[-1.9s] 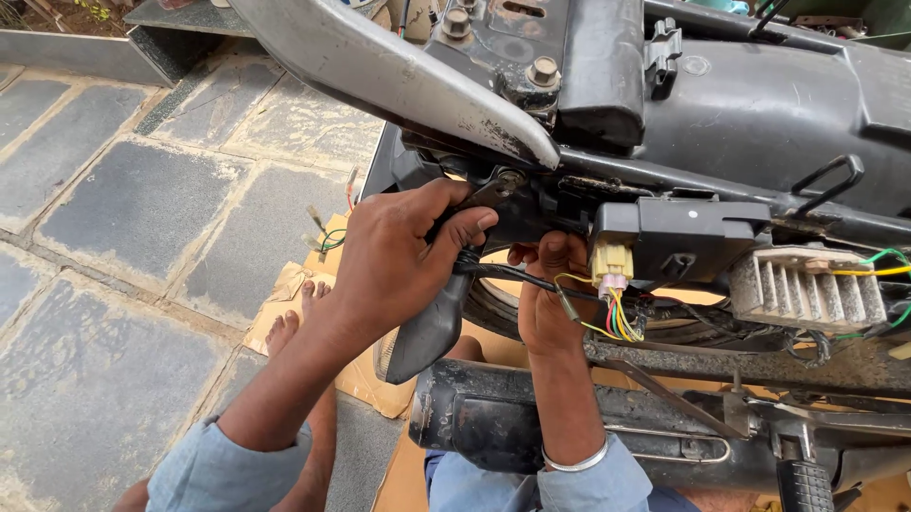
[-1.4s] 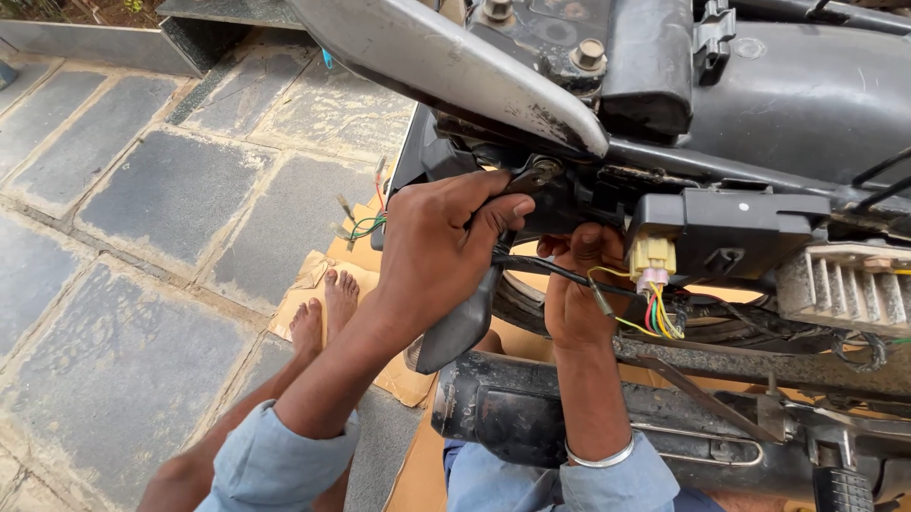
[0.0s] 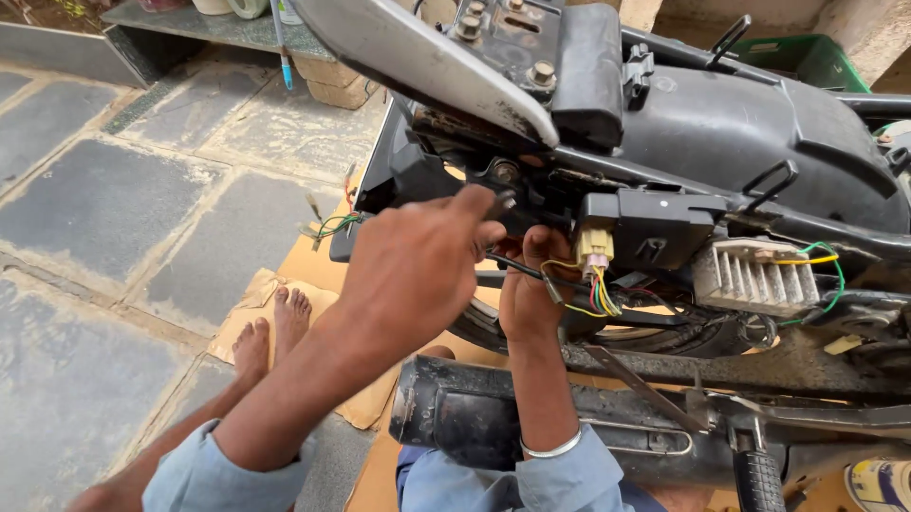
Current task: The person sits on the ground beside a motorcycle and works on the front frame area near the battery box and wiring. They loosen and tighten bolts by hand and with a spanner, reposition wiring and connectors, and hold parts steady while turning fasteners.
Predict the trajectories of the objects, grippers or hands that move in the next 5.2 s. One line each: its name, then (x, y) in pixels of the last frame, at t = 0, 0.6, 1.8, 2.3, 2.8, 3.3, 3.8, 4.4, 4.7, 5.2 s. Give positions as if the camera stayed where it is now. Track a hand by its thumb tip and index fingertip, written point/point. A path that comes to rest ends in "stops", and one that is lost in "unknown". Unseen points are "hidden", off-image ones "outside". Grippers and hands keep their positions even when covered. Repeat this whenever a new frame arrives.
dark flat open-ended spanner: (492, 206) (464, 191) hidden (479, 346) (481, 357) (511, 258) (515, 253) (510, 244) (507, 239) (500, 229)
left hand: (489, 228)/(473, 221) (483, 192)/(448, 209) (534, 192)/(512, 203) (469, 366)/(471, 364) (453, 377)/(458, 362) (440, 211)/(429, 161) (477, 216)/(465, 150) (529, 220)/(518, 186) unknown
right hand: (535, 237)/(533, 235) (532, 238)/(526, 241) (535, 249)/(545, 223) (493, 274)/(482, 269) (476, 396)/(474, 376) (511, 289)/(512, 274) (515, 293)/(518, 281) (544, 267)/(531, 268) (493, 250)/(477, 254) (534, 258)/(538, 249)

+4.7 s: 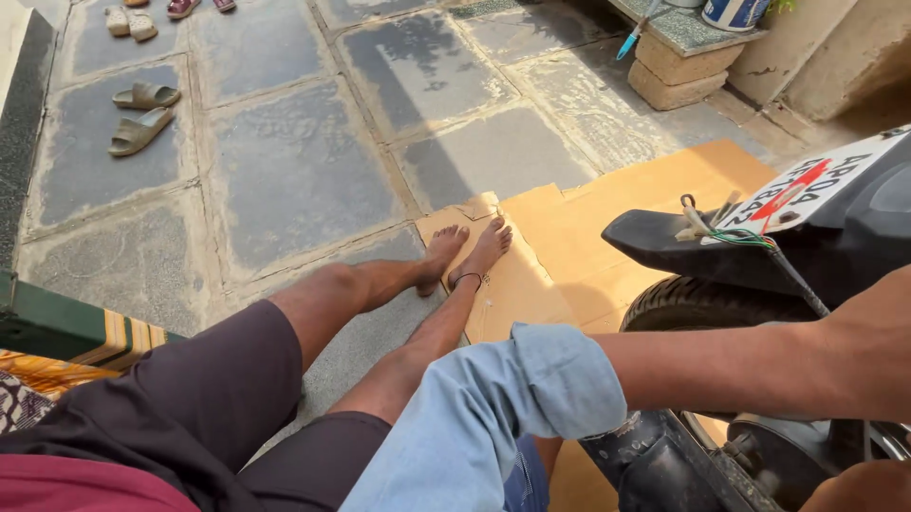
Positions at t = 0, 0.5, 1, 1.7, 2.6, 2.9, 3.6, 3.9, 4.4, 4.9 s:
right hand: (884, 379)/(853, 367) outside outside outside outside outside outside outside outside (821, 371)/(821, 369)

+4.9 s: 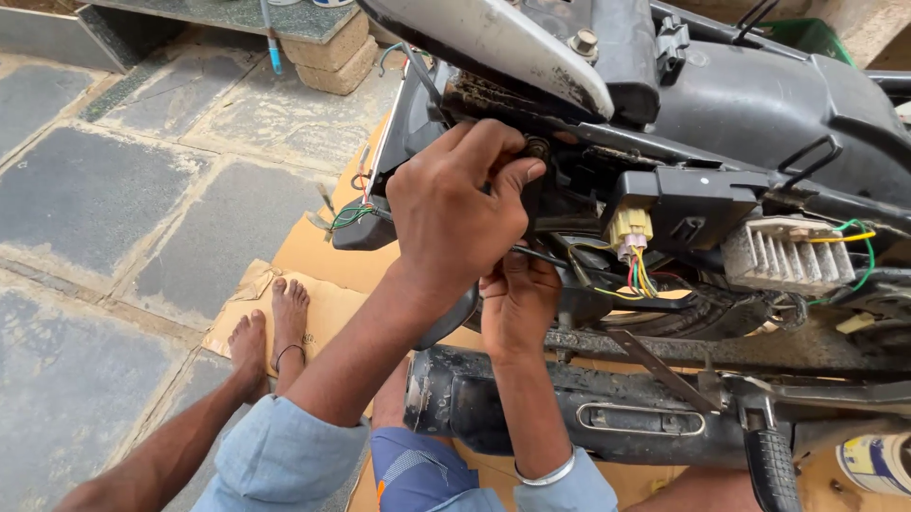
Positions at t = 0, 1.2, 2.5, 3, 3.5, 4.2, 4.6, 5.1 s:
dark flat open-ended spanner: (530, 210) (544, 232) (559, 215) (556, 217) (556, 210) (562, 213) (540, 213) (516, 222)
left hand: (535, 158)/(516, 160) (554, 189)/(503, 159) (525, 173)/(502, 157) (523, 177)/(506, 162) (525, 174)/(499, 178) (522, 173)/(492, 185) (517, 168)/(491, 176) (520, 169)/(497, 167)
right hand: (507, 251)/(506, 249) (546, 271)/(540, 277) (591, 274)/(592, 260) (580, 287)/(580, 264) (592, 259)/(584, 254) (598, 257)/(598, 244) (565, 254)/(562, 249) (487, 271)/(493, 241)

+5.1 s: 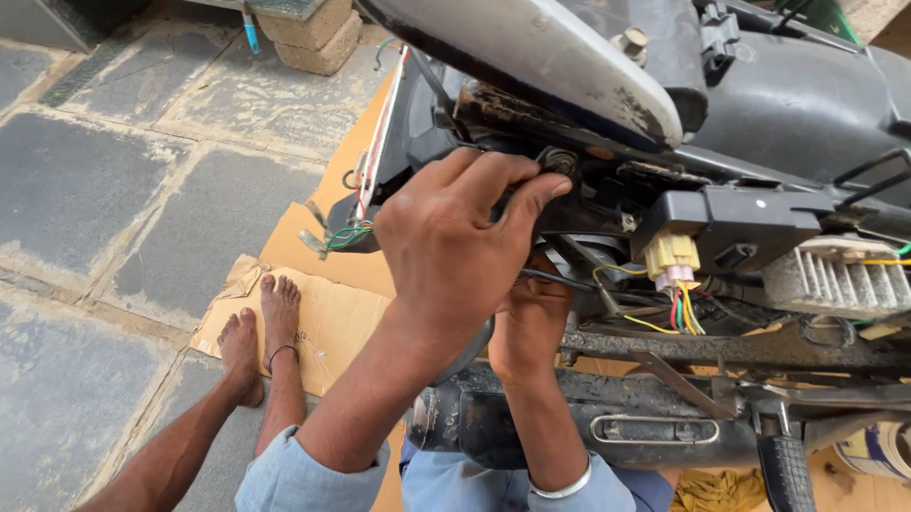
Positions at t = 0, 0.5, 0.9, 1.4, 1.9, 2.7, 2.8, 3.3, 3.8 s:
dark flat open-ended spanner: (541, 228) (556, 234) (564, 258) (433, 199) (509, 166) (507, 173) (501, 171) (466, 168) (456, 149)
left hand: (560, 176)/(531, 173) (560, 188)/(541, 174) (574, 231)/(552, 215) (470, 228)/(462, 186) (498, 180)/(484, 163) (509, 185)/(460, 183) (509, 186)/(450, 186) (420, 174)/(417, 161) (412, 122)/(392, 98)
right hand: (501, 275)/(508, 243) (550, 280)/(537, 277) (553, 296)/(540, 290) (517, 352)/(530, 317) (548, 387)/(556, 378) (555, 158)/(617, 16) (554, 161)/(603, 23) (564, 164)/(622, 35) (562, 165)/(608, 42)

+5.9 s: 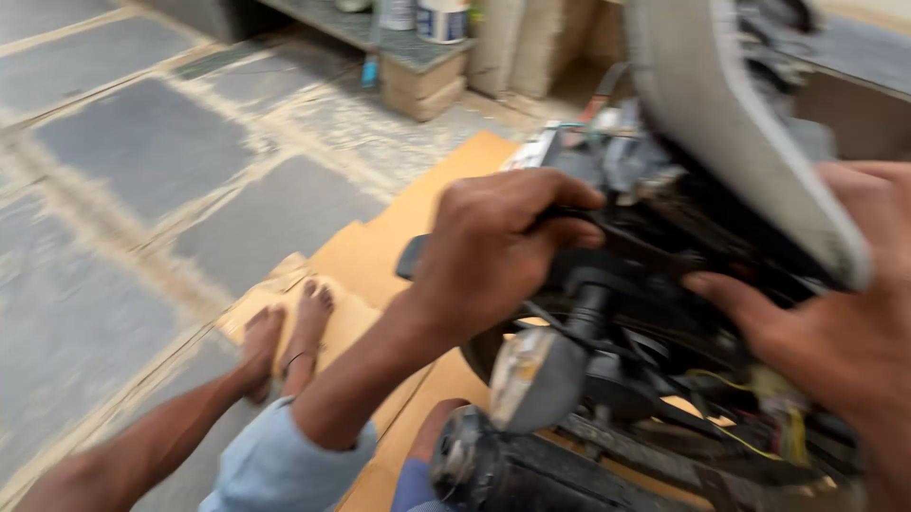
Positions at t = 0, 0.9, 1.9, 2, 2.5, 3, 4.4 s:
dark flat open-ended spanner: (623, 242) (644, 248) (623, 272) (621, 272) (698, 250) (620, 255) (627, 284)
left hand: (596, 232)/(594, 204) (609, 230)/(597, 211) (576, 272)/(574, 261) (576, 268)/(573, 256) (661, 224)/(676, 215) (588, 251)/(574, 229) (608, 292)/(586, 273)

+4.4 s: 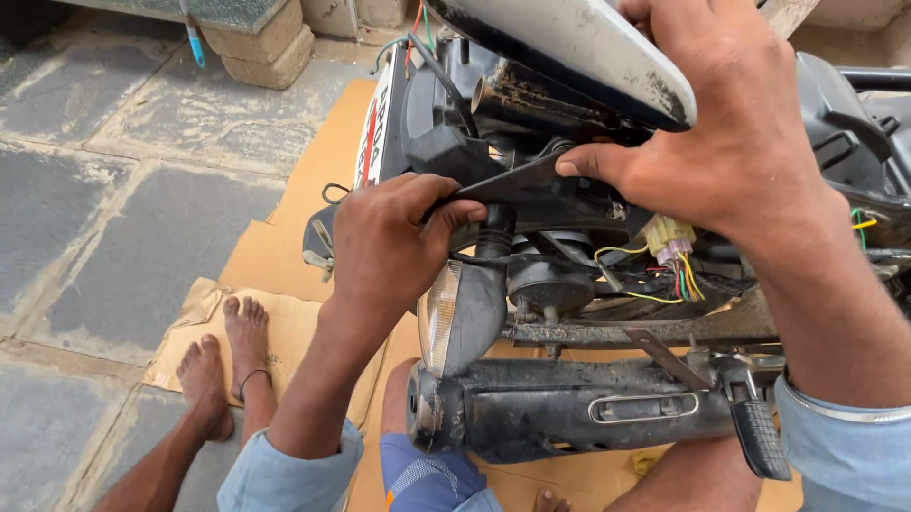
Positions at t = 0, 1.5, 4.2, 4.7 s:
dark flat open-ended spanner: (498, 185) hidden hidden (574, 229)
left hand: (482, 199)/(456, 187) (535, 156)/(576, 99) unknown

